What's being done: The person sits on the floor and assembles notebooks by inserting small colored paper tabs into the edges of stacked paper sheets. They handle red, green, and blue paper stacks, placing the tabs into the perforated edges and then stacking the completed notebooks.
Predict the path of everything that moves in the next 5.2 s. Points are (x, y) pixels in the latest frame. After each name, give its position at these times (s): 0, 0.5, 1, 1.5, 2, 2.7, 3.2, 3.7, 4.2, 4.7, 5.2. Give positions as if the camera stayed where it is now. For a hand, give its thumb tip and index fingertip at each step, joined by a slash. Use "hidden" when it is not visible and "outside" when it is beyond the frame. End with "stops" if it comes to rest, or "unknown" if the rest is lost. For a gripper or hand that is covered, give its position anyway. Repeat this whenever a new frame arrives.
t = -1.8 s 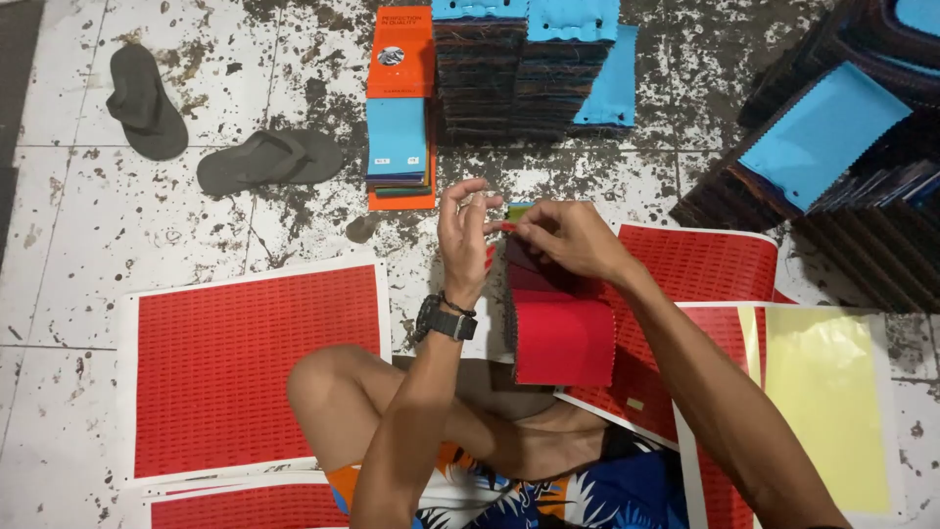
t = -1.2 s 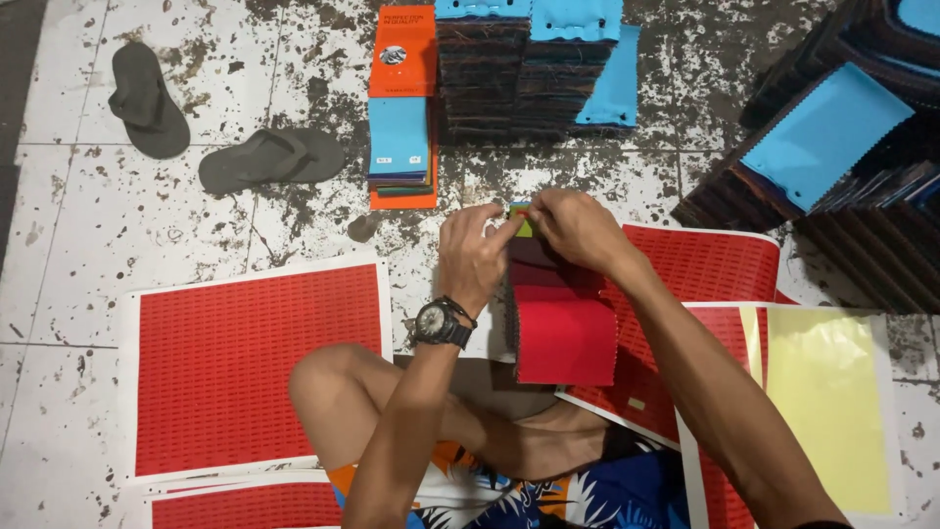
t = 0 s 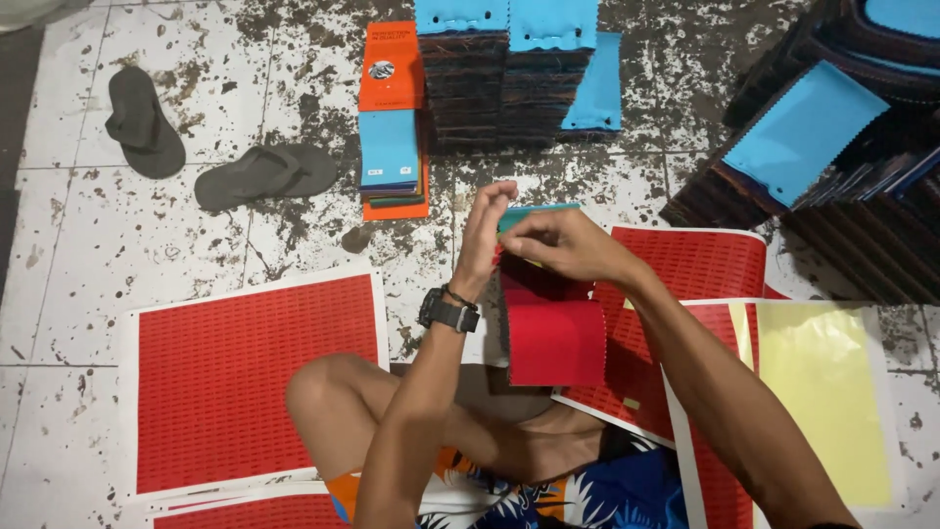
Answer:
small red sticker: (499, 245) (515, 222) (514, 222) (510, 223) hidden hidden hidden hidden hidden hidden hidden
small red sticker: hidden hidden hidden hidden hidden (516, 244) (513, 233) (512, 221) hidden hidden hidden
left hand: (503, 197)/(516, 183) (470, 216)/(478, 208) (473, 235)/(504, 226) (462, 232)/(474, 206) (481, 197)/(487, 180) (480, 183)/(496, 178) (468, 200)/(465, 195) (484, 236)/(497, 228) (478, 235)/(505, 226) (474, 199)/(491, 180) (475, 181)/(507, 170)
right hand: (509, 247)/(501, 245) (522, 227)/(522, 226) (523, 238)/(522, 235) (531, 218)/(537, 219) (534, 249)/(535, 247) (514, 252)/(509, 246) (525, 235)/(521, 236) (531, 232)/(530, 229) (535, 225)/(530, 205) (524, 268)/(520, 250) (516, 257)/(511, 255)

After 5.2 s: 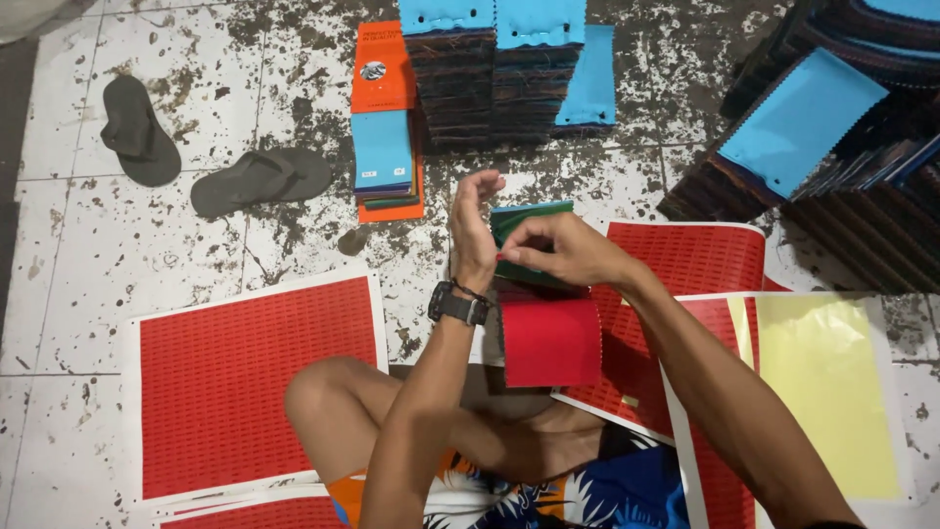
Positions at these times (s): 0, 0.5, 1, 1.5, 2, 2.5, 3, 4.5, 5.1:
small red sticker: (501, 256) (507, 222) (513, 204) (504, 224) (504, 223) (503, 221) hidden hidden hidden
left hand: (464, 181)/(497, 168) (470, 232)/(485, 220) (478, 240)/(496, 218) (485, 240)/(490, 233) (486, 246)/(499, 230) (505, 267)/(500, 239) (503, 244)/(501, 256) (505, 254)/(512, 245) (500, 366)/(475, 316)
right hand: (507, 257)/(502, 254) (514, 224)/(519, 225) (528, 203)/(524, 206) (516, 224)/(518, 226) (540, 217)/(533, 195) (536, 219)/(536, 204) (536, 219)/(547, 225) (559, 298)/(538, 270) (573, 303)/(514, 228)

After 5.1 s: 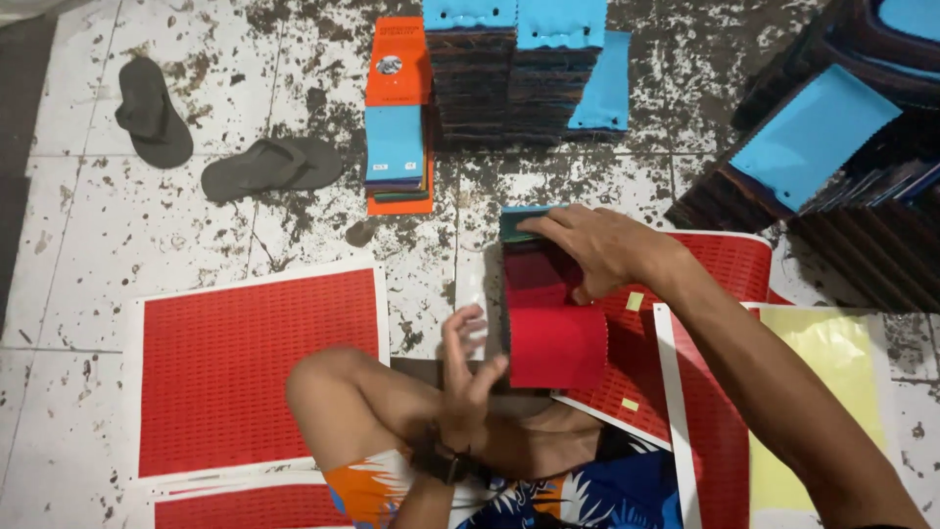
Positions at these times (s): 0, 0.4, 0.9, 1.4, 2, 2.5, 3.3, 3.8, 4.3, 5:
multicolored fabric swatch book: (554, 301) (550, 300) (543, 297) (545, 294) (544, 280) stops
mostly peeled yellow and red sticker sheet: (801, 385) (801, 385) (801, 385) (801, 385) (801, 385) (801, 385) (801, 385) (804, 412) (787, 387) (864, 398)
red sticker sheet with small gaps: (646, 331) (646, 331) (646, 331) (646, 331) (646, 331) (646, 331) (646, 331) (646, 331) (646, 331) (854, 330)
left hand: (503, 362)/(479, 311) (524, 376)/(501, 343) (526, 374)/(504, 355) (515, 334)/(505, 309) (519, 310)/(491, 272) (522, 328)/(498, 272) (513, 330)/(476, 267) (710, 459)/(727, 431) (687, 426)/(688, 367) (695, 480)/(712, 455)
right hand: (577, 304)/(522, 227) (535, 267)/(526, 204) (576, 338)/(560, 339) (553, 384)/(562, 373) (568, 281)/(588, 246) (576, 301)/(593, 254) (628, 306)/(634, 265) (742, 317)/(748, 298) (700, 433)/(760, 365) (818, 371)/(832, 337)

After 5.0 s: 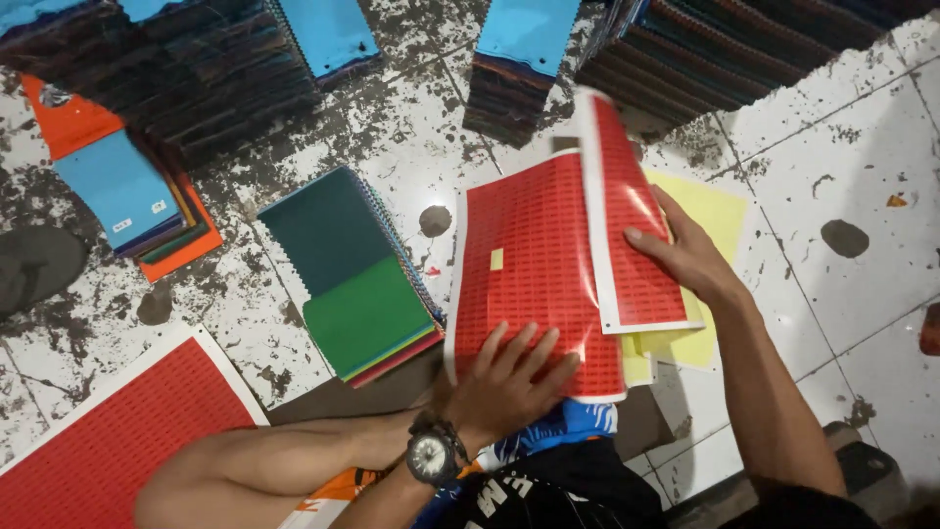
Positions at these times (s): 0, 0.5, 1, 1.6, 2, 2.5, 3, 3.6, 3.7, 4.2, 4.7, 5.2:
mostly peeled yellow and red sticker sheet: (664, 242) (679, 207) stops
red sticker sheet with small gaps: (532, 272) (484, 311) (537, 365) (572, 380) (672, 377) (826, 267) (662, 253) (547, 242) (544, 247) (533, 244) (518, 239) (520, 237)
left hand: (572, 382)/(575, 354) (553, 407)/(557, 370) (526, 363)/(541, 323) (519, 346)/(540, 314) (524, 341)/(546, 300) (509, 344)/(509, 325) (508, 337)/(536, 311) (557, 441)/(571, 441) (567, 378)/(596, 372) (587, 352)/(576, 288) (575, 335)/(559, 291) (573, 320)/(582, 277)
right hand: (627, 231)/(636, 184) (578, 386)/(580, 361) (578, 423)/(563, 383) (664, 418)/(629, 385) (765, 345)/(703, 332) outside unknown

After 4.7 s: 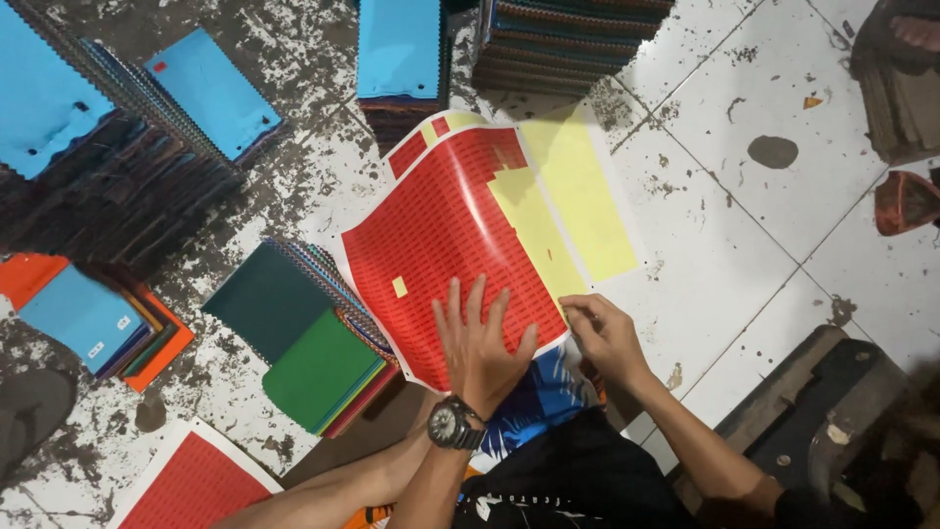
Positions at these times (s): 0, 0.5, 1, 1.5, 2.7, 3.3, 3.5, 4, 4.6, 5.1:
left hand: (534, 326)/(507, 290) (527, 313)/(521, 273) (524, 313)/(519, 272) (524, 314)/(518, 273) (527, 302)/(537, 278) (539, 315)/(546, 298) (549, 321)/(546, 290) (547, 306)/(547, 293) (535, 321)/(542, 283) (540, 323)/(539, 273)
right hand: (567, 312)/(558, 302) (531, 246)/(527, 233) (511, 238)/(513, 229) (512, 235)/(514, 234) (546, 321)/(558, 300) (555, 313)/(565, 307) (577, 310)/(572, 290) (557, 311)/(558, 287) (545, 311)/(560, 300) (551, 304)/(561, 303)

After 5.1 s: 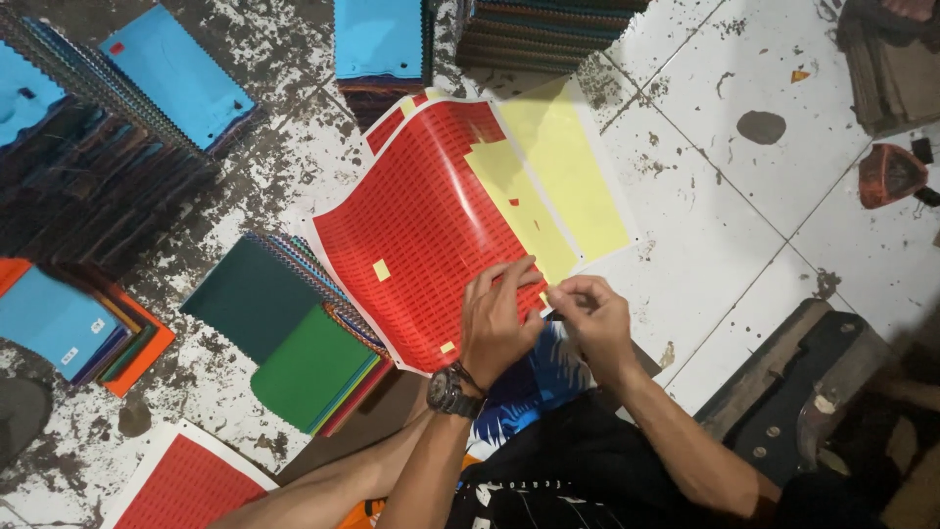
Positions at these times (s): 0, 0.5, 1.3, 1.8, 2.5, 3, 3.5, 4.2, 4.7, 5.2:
small red sticker: hidden hidden hidden hidden hidden hidden hidden (339, 308) (226, 375) (203, 307)
left hand: (537, 311)/(534, 260) (538, 290)/(524, 248) (534, 295)/(557, 257) (533, 281)/(497, 234) (532, 277)/(518, 227) (519, 265)/(521, 223) (500, 251)/(461, 219) (273, 332)/(341, 301) (151, 418)/(218, 369) (195, 374)/(191, 345)
right hand: (548, 291)/(557, 289) (532, 297)/(545, 281) (534, 295)/(548, 283) (556, 286)/(556, 268) (550, 282)/(552, 274) (530, 279)/(540, 267) (546, 282)/(543, 287) (385, 286)/(375, 271) (258, 357)/(255, 355) (215, 303)/(221, 300)

